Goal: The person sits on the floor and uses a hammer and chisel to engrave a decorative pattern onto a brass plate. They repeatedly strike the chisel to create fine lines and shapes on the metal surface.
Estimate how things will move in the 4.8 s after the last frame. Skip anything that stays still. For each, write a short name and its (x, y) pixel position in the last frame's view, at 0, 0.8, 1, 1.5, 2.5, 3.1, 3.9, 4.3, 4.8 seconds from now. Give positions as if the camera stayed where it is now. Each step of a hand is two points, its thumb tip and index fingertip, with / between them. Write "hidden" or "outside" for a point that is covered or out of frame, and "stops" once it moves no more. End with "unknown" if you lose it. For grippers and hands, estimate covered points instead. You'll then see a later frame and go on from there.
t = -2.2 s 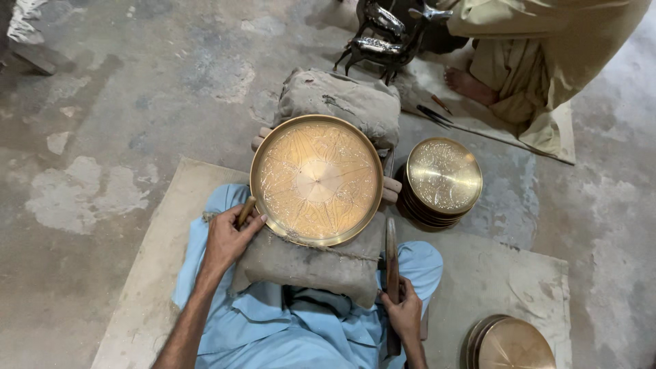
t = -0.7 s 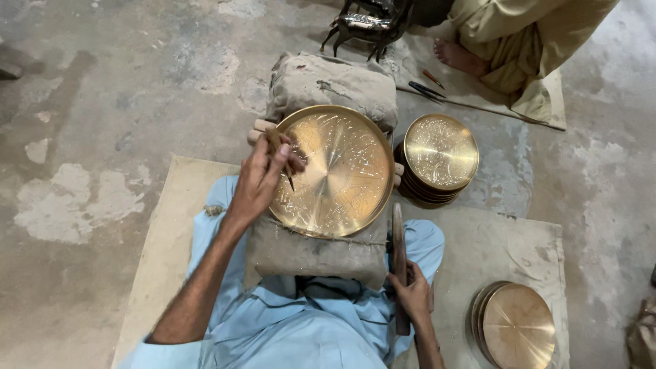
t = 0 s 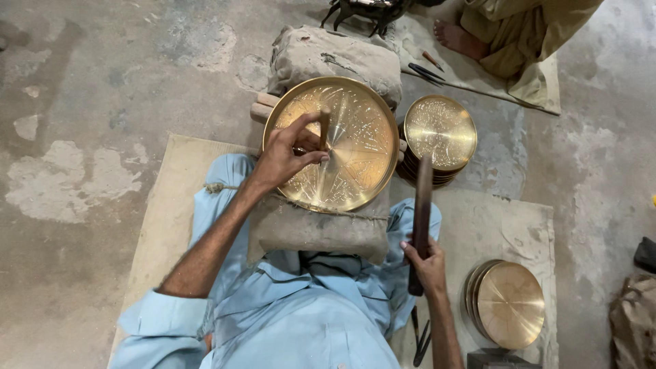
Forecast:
small engraving chisel: (324, 133) (354, 153) (355, 155) (351, 154) (339, 147) (312, 142) (295, 146) (295, 150) (308, 150)
long wooden mallet stick: (420, 225) (411, 170) (402, 169) (413, 164) (380, 139) (345, 101) (330, 104) (350, 110) (361, 115)
left hand: (325, 156)/(325, 115) (336, 164)/(359, 150) (335, 166)/(360, 149) (334, 166)/(355, 145) (326, 162)/(339, 138) (318, 158)/(309, 133) (311, 155)/(295, 143) (312, 159)/(293, 145) (318, 164)/(304, 141)
right hand: (403, 245)/(407, 238) (405, 216)/(428, 192) (405, 214)/(419, 194) (412, 211)/(427, 180) (419, 185)/(412, 144) (395, 141)/(387, 89) (368, 118)/(338, 79) (357, 113)/(323, 90) (388, 127)/(369, 92)

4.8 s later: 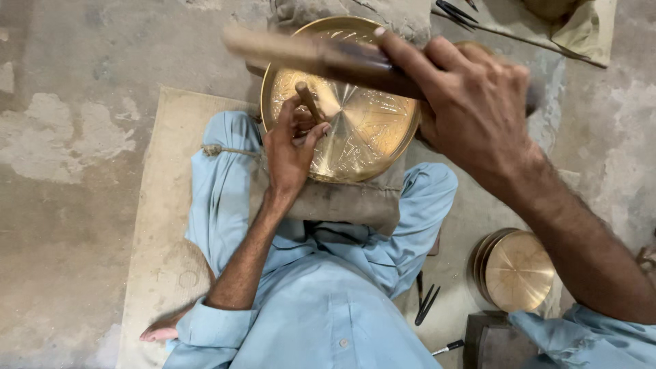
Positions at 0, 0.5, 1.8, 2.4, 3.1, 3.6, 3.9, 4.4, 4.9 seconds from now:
small engraving chisel: (313, 107) (363, 109) (375, 126) (376, 141) (349, 100) (352, 103) (353, 105) (358, 107) (360, 108)
long wooden mallet stick: (379, 69) (426, 91) (460, 154) (430, 156) (453, 145) (431, 92) (441, 80) (458, 83) (461, 83)
left hand: (324, 124)/(308, 96) (352, 123)/(364, 96) (356, 139)/(379, 118) (351, 142)/(380, 133) (344, 125)/(349, 91) (344, 127)/(351, 92) (344, 126)/(351, 94) (347, 128)/(355, 99) (348, 129)/(356, 99)
right hand: (412, 85)/(392, 38) (457, 143)/(472, 107) (442, 173)/(456, 149) (436, 196)/(447, 178) (428, 191)/(454, 163) (446, 151)/(466, 106) (461, 135)/(472, 75) (458, 128)/(479, 71) (458, 133)/(477, 79)

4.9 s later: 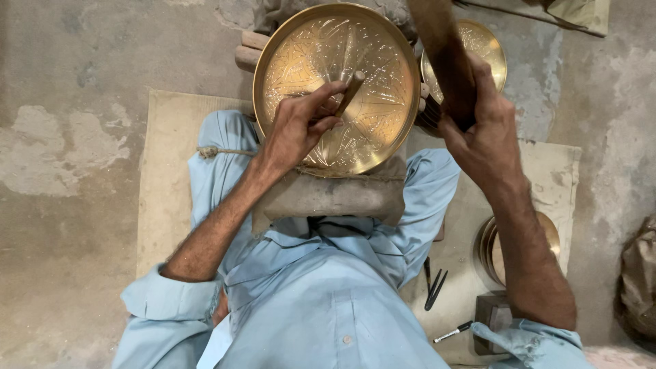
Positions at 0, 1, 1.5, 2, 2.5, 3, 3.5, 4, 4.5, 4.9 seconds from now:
small engraving chisel: (348, 95) (355, 106) (363, 122) (366, 143) (362, 159) (367, 141) (364, 149) (364, 142) (346, 115) (329, 102)
long wooden mallet stick: (448, 62) (427, 77) (435, 116) (432, 161) (439, 183) (428, 148) (414, 171) (424, 154) (432, 105) (429, 59)
left hand: (338, 118)/(344, 87) (340, 128)/(356, 96) (341, 136)/(366, 112) (344, 140)/(373, 136) (347, 150)/(366, 149) (342, 141)/(373, 132) (347, 143)/(370, 143) (340, 131)/(368, 131) (329, 132)/(348, 104) (320, 126)/(324, 93)
right hand: (449, 113)/(463, 56) (451, 133)/(464, 93) (446, 161)/(460, 135) (429, 178)/(442, 164) (430, 177)/(445, 177) (417, 180)/(439, 164) (423, 181)/(429, 176) (426, 177)/(436, 165) (448, 140)/(462, 115) (433, 110)/(441, 52)

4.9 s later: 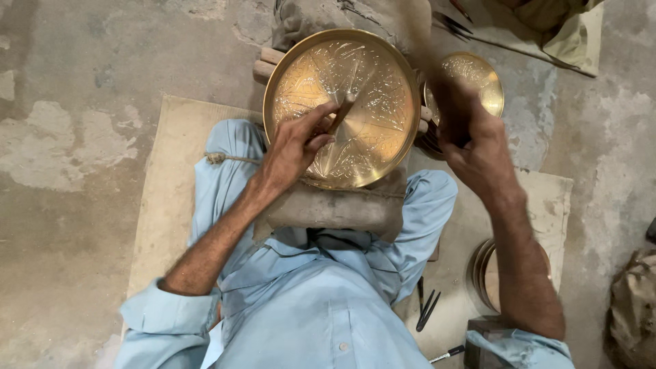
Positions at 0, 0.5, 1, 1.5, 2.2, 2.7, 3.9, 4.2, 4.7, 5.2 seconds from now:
small engraving chisel: (341, 115) (308, 116) (333, 110) (348, 113) (348, 112) (347, 117) (301, 123) (300, 118) (316, 102) (350, 131)
long wooden mallet stick: (441, 82) (374, 51) (405, 92) (419, 95) (431, 114) (429, 128) (402, 90) (400, 84) (431, 91) (414, 149)
left hand: (331, 137)/(338, 106) (320, 136)/(304, 106) (334, 134)/(331, 101) (334, 135)/(345, 101) (335, 134)/(346, 100) (334, 138)/(345, 105) (316, 135)/(294, 114) (315, 133)/(295, 113) (322, 130)/(308, 87) (332, 144)/(356, 117)
right hand: (441, 129)/(453, 76) (422, 91)/(409, 35) (438, 120)/(430, 70) (450, 133)/(455, 93) (456, 136)/(449, 105) (451, 145)/(447, 121) (403, 94)/(354, 63) (410, 88)/(365, 57) (431, 151)/(458, 122) (423, 188)/(438, 153)

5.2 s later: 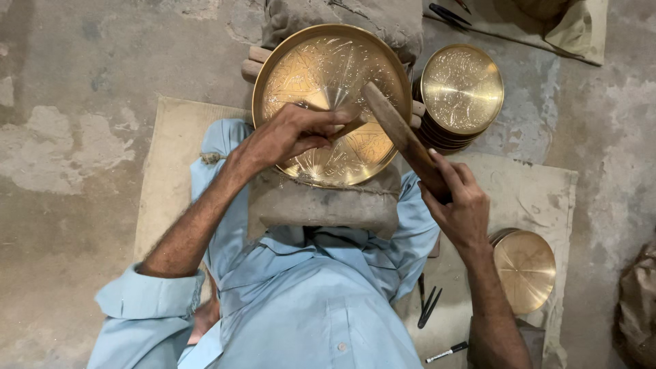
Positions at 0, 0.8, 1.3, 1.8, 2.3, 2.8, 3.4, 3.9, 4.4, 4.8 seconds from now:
small engraving chisel: (345, 129) (341, 121) (326, 120) (333, 122) (336, 114) (336, 118) (339, 113) (342, 115) (348, 123) (355, 129)
long wooden mallet stick: (410, 147) (420, 133) (417, 119) (431, 137) (420, 120) (431, 118) (429, 79) (423, 85) (414, 118) (457, 132)
left hand: (328, 143)/(351, 116) (327, 143)/(340, 113) (324, 143)/(326, 109) (324, 141)/(332, 108) (330, 137)/(334, 101) (333, 137)/(337, 103) (334, 136)/(336, 103) (333, 140)/(339, 105) (336, 142)/(348, 109) (338, 147)/(357, 112)
right hand: (421, 187)/(434, 151) (442, 163)/(437, 121) (438, 136)/(419, 95) (449, 167)/(439, 119) (448, 161)/(447, 113) (450, 133)/(436, 94) (448, 128)/(457, 67) (449, 128)/(453, 74) (452, 161)/(448, 113) (443, 172)/(468, 128)

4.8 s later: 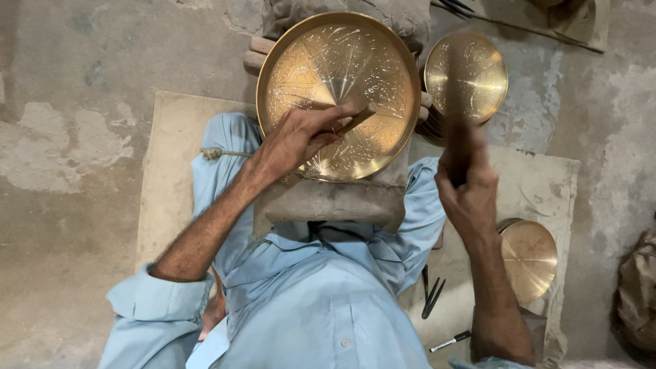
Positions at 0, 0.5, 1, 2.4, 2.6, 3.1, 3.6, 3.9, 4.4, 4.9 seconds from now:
small engraving chisel: (354, 122) (365, 136) (366, 163) (341, 108) (343, 106) (341, 109) (347, 108) (345, 111) (348, 113) (351, 120)
long wooden mallet stick: (458, 123) (431, 198) (401, 214) (455, 168) (449, 126) (428, 113) (421, 73) (422, 108) (411, 103) (431, 106)
left hand: (337, 141)/(356, 105) (343, 146)/(370, 129) (349, 155)/(370, 155) (336, 129)/(342, 94) (336, 129)/(342, 93) (335, 127)/(343, 93) (336, 130)/(344, 97) (336, 131)/(345, 98) (334, 135)/(347, 99) (336, 140)/(351, 106)
right hand: (444, 164)/(469, 119) (417, 217)/(440, 183) (388, 243)/(407, 220) (421, 209)/(451, 177) (430, 185)/(467, 142) (460, 144)/(445, 100) (435, 128)/(451, 72) (440, 136)/(428, 93) (446, 148)/(436, 98) (444, 167)/(458, 111)

